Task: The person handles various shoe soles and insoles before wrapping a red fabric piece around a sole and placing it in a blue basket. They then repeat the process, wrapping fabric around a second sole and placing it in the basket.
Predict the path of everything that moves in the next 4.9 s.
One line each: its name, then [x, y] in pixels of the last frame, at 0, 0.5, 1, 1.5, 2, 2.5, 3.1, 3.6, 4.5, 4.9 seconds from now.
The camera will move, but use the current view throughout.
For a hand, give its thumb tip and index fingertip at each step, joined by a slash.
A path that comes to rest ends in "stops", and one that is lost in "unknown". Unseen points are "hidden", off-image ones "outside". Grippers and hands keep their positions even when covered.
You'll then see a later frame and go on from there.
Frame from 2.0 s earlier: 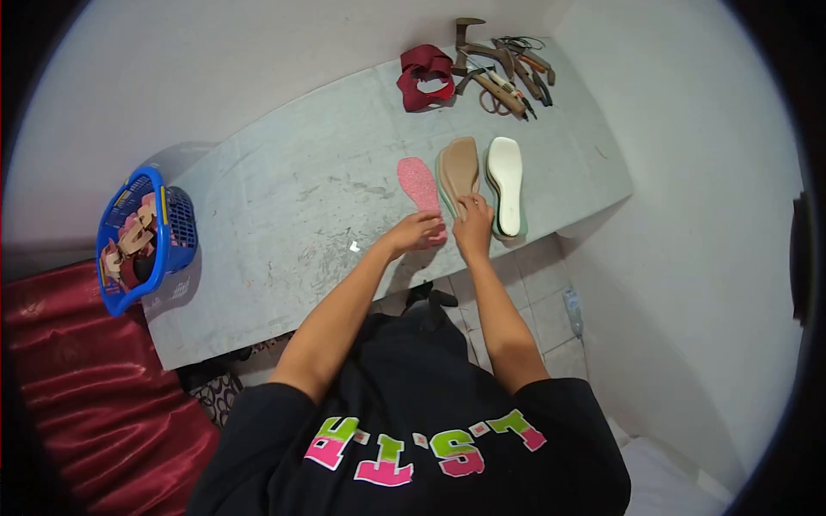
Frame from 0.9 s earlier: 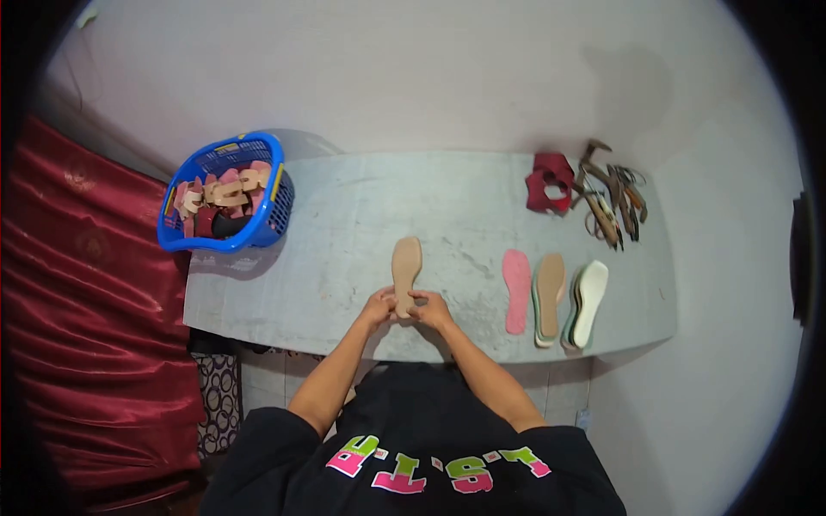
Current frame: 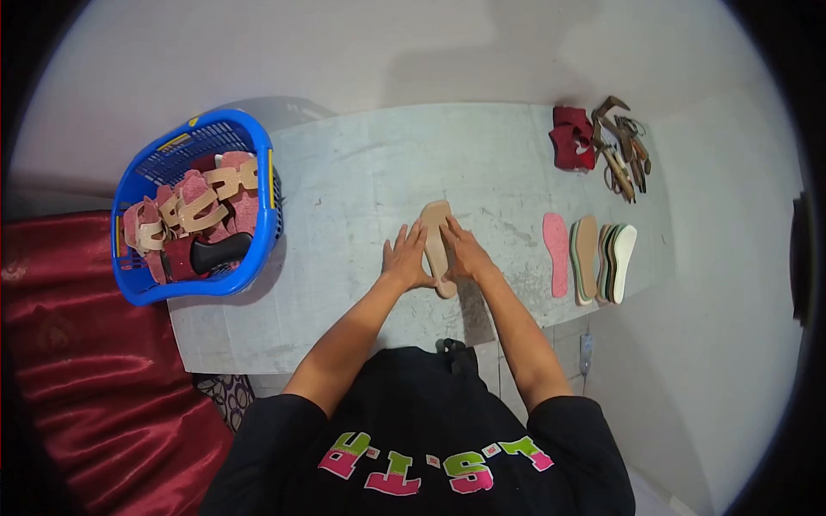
maroon fabric shoe upper: [565, 156] [565, 156] [565, 156] [565, 156] [566, 156] [545, 185] [466, 269] [448, 270] [451, 247] [446, 237]
left hand: [434, 286]/[423, 226] [437, 289]/[429, 227] [481, 258]/[478, 226] [562, 163]/[557, 158] [569, 140]/[564, 141] [531, 154]/[534, 154] [442, 261]/[442, 252] [452, 282]/[448, 264] [421, 242]/[417, 233] [418, 221]/[417, 215]
right hand: [449, 277]/[444, 224] [448, 276]/[448, 225] [486, 267]/[491, 233] [567, 194]/[573, 180] [578, 166]/[576, 166] [565, 203]/[568, 203] [486, 293]/[487, 284] [452, 305]/[457, 290] [492, 241]/[490, 235] [483, 234]/[490, 232]

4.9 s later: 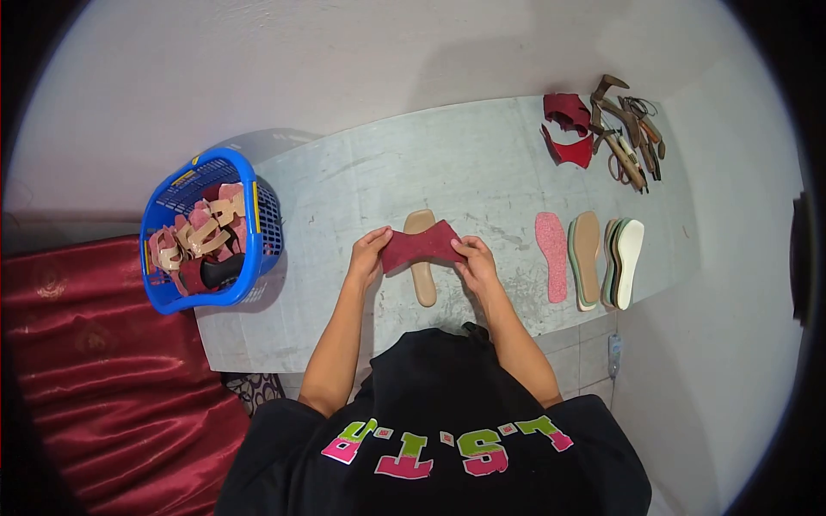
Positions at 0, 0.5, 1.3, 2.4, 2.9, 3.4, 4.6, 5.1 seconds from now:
tan insole: [422, 264] [422, 264] [422, 264] [415, 286] [427, 300] [440, 293] [445, 306] [444, 306]
maroon fabric shoe upper: [421, 246] [422, 245] [423, 238] [415, 248] [416, 267] [434, 258] [407, 267] [406, 267]
left hand: [389, 233]/[392, 227] [402, 214]/[403, 218] [417, 234]/[418, 239] [409, 224]/[415, 221] [404, 240]/[407, 232] [419, 272]/[405, 269] [425, 281]/[418, 258] [423, 276]/[416, 255]
right hand: [455, 242]/[464, 239] [449, 239]/[446, 231] [437, 217]/[434, 208] [430, 249]/[427, 241] [430, 271]/[433, 268] [435, 263]/[443, 260] [450, 274]/[440, 256] [431, 289]/[437, 256]

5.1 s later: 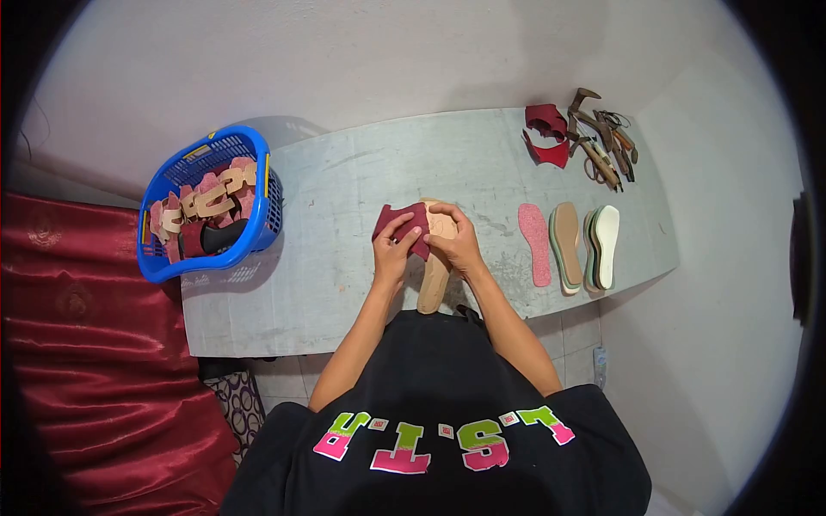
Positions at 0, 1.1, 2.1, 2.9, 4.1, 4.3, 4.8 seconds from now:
tan insole: [438, 258] [439, 242] [454, 250] [441, 241] [412, 241] stops
maroon fabric shoe upper: [403, 226] [424, 210] [433, 220] [417, 218] [395, 218] stops
left hand: [419, 230]/[412, 214] [425, 235]/[429, 238] [443, 248]/[435, 247] [427, 240]/[405, 224] [400, 236]/[384, 222] stops
right hand: [427, 239]/[432, 210] [433, 223]/[466, 186] [457, 208]/[451, 206] [445, 203]/[439, 204] [437, 224]/[434, 219] [428, 232]/[431, 222] [423, 225]/[429, 205]

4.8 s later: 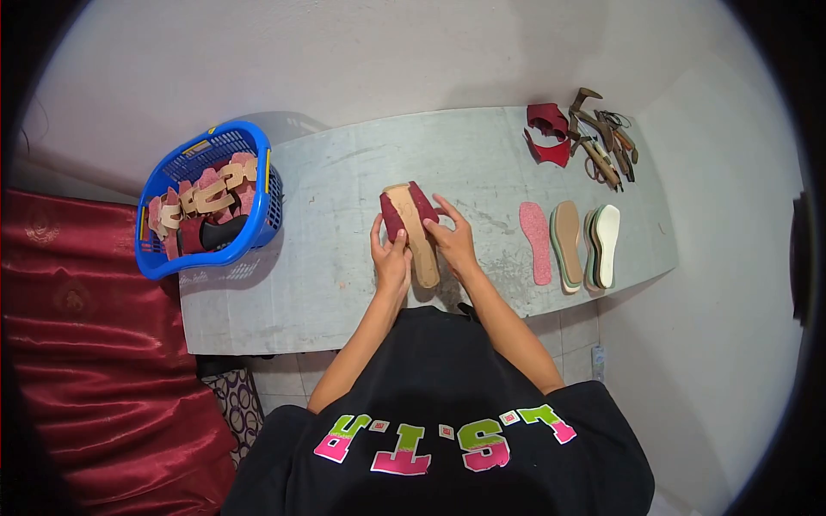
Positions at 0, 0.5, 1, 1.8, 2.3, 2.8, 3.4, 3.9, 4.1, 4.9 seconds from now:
tan insole: [416, 235] [425, 238] [418, 231] [420, 236] [409, 246] [402, 251] [402, 215] [427, 230] [441, 230] [465, 227]
maroon fabric shoe upper: [395, 215] [402, 216] [407, 212] [409, 221] [405, 234] [406, 236] [398, 191] [426, 194] [441, 195] [459, 192]
left hand: [403, 231]/[381, 216] [406, 217]/[384, 217] [417, 197]/[392, 197] [407, 194]/[398, 206] [403, 198]/[396, 212] [405, 200]/[394, 206] [398, 211]/[397, 193] [415, 210]/[415, 197] [429, 214]/[422, 197] [454, 213]/[450, 211]
right hand: [425, 222]/[432, 201] [433, 217]/[435, 234] [426, 219]/[432, 228] [421, 215]/[421, 227] [414, 223]/[412, 241] [409, 243]/[414, 248] [400, 246]/[404, 212] [434, 214]/[437, 200] [449, 214]/[453, 197] [471, 209]/[474, 196]

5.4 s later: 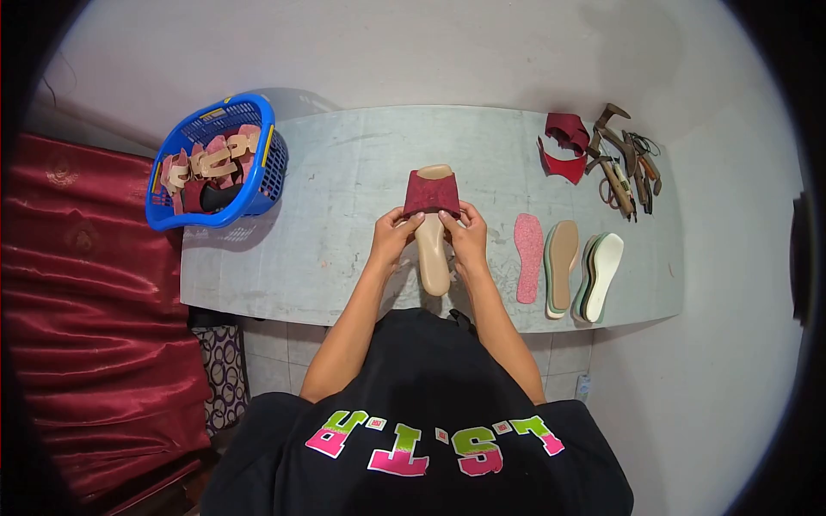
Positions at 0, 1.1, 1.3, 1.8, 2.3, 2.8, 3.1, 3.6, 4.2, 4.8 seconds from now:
tan insole: [431, 232] [258, 237] [217, 216] [144, 179] [163, 189] stops
maroon fabric shoe upper: [432, 193] [239, 218] [201, 195] [136, 161] [157, 174] [164, 170] stops
left hand: [422, 217]/[420, 209] [213, 210]/[234, 202] [182, 209]/[191, 196] [134, 177]/[129, 165] [158, 187]/[153, 173] [164, 182]/[159, 170] [162, 182]/[155, 171] [149, 183]/[143, 178] [210, 212]/[208, 203] [348, 241]/[350, 228]
right hand: [441, 213]/[447, 203] [247, 226]/[249, 205] [207, 203]/[213, 182] [138, 159]/[146, 145] [159, 170]/[163, 157] [167, 166]/[173, 156] [166, 164]/[169, 148] [149, 169]/[145, 155] [233, 211]/[233, 190] [370, 259]/[383, 245]

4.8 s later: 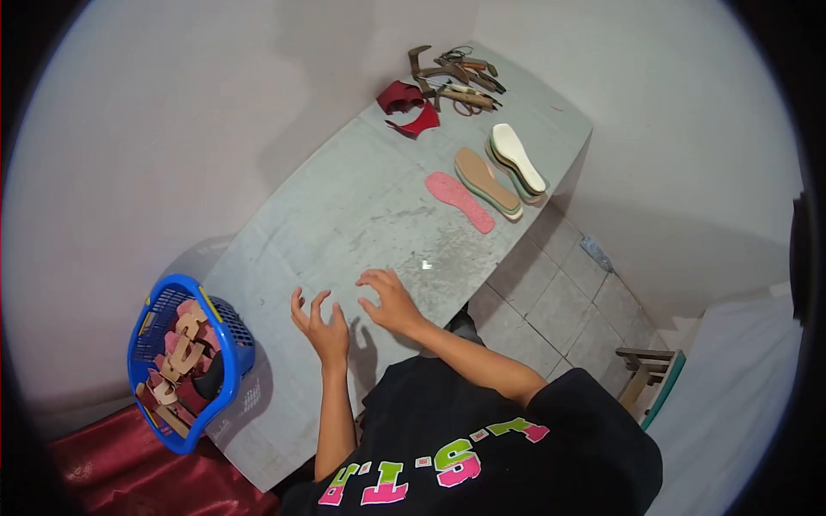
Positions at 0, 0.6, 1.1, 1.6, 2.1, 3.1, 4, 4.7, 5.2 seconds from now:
tan insole with peach underside: [485, 179] [485, 179] [485, 179] [485, 179] [481, 175] [358, 266] [341, 264] stops
left hand: [335, 307]/[327, 296] [478, 204]/[477, 190] [481, 198]/[495, 182] [472, 200]/[485, 175] [485, 190]/[486, 170] [378, 285]/[359, 276] [353, 295]/[341, 269] [361, 290]/[339, 263] [363, 289]/[341, 262]
right hand: [362, 303]/[360, 285] [484, 197]/[485, 181] [505, 199]/[499, 184] [504, 198]/[501, 177] [500, 199]/[499, 177] [381, 274]/[377, 271] [362, 285]/[339, 258] [367, 276]/[342, 251] [364, 274]/[344, 251]

